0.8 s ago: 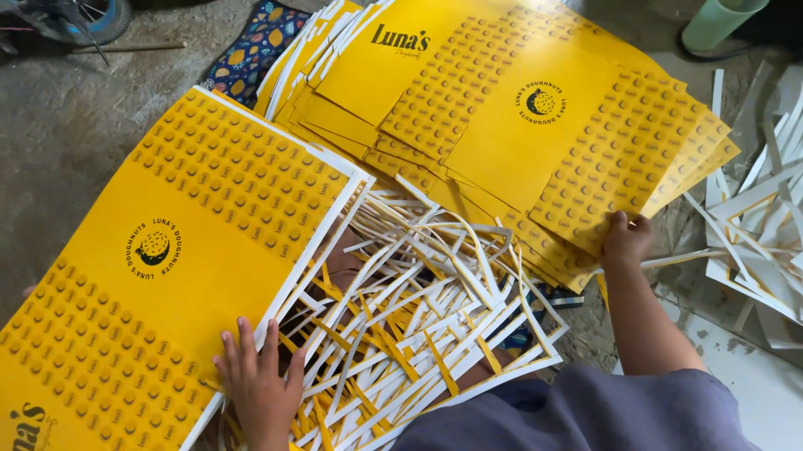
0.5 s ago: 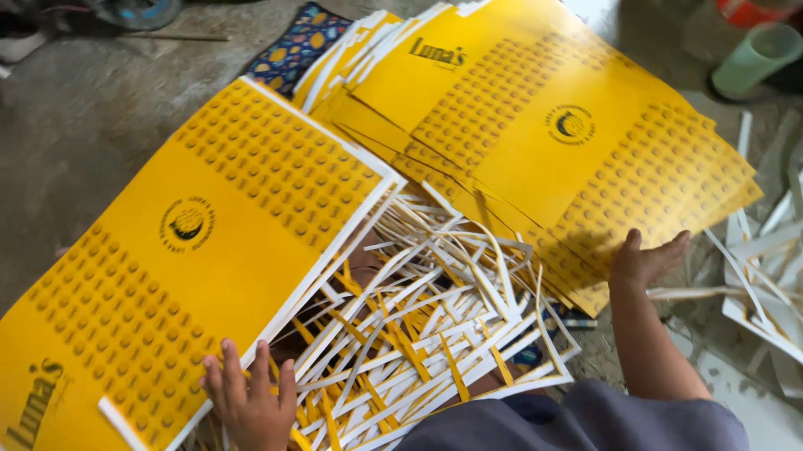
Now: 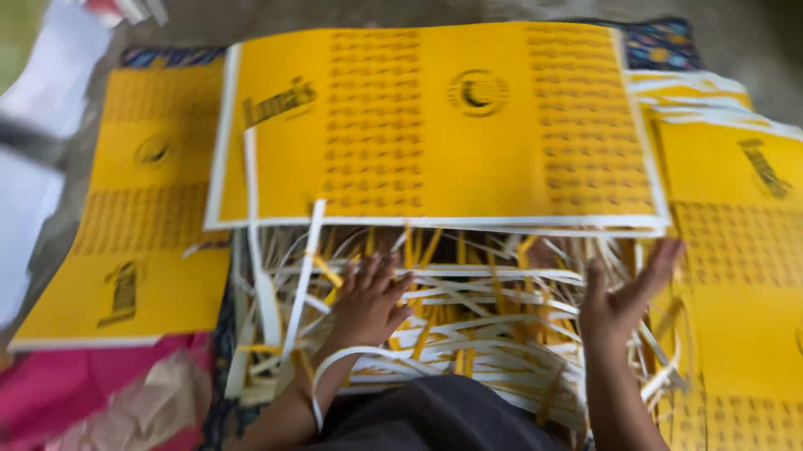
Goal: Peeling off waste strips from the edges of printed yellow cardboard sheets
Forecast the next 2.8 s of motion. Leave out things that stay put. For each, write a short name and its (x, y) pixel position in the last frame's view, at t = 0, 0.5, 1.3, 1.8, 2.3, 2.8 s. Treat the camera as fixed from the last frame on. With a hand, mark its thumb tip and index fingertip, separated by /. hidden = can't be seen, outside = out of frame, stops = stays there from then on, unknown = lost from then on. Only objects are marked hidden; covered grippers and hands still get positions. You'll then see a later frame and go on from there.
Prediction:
yellow printed cardboard sheet with white edges: (429, 128) (429, 128) (419, 115) (414, 100) (466, 139) (463, 134)
left hand: (411, 310)/(413, 273) (322, 268)/(286, 238) (258, 262)/(216, 253) (252, 259)/(255, 236) (239, 250)/(266, 224) (379, 329)/(380, 275)
right hand: (599, 262)/(669, 247) (414, 233)/(422, 188) (435, 219)/(421, 194) (473, 158)/(460, 163) (575, 241)/(559, 233) (535, 179)/(546, 154)

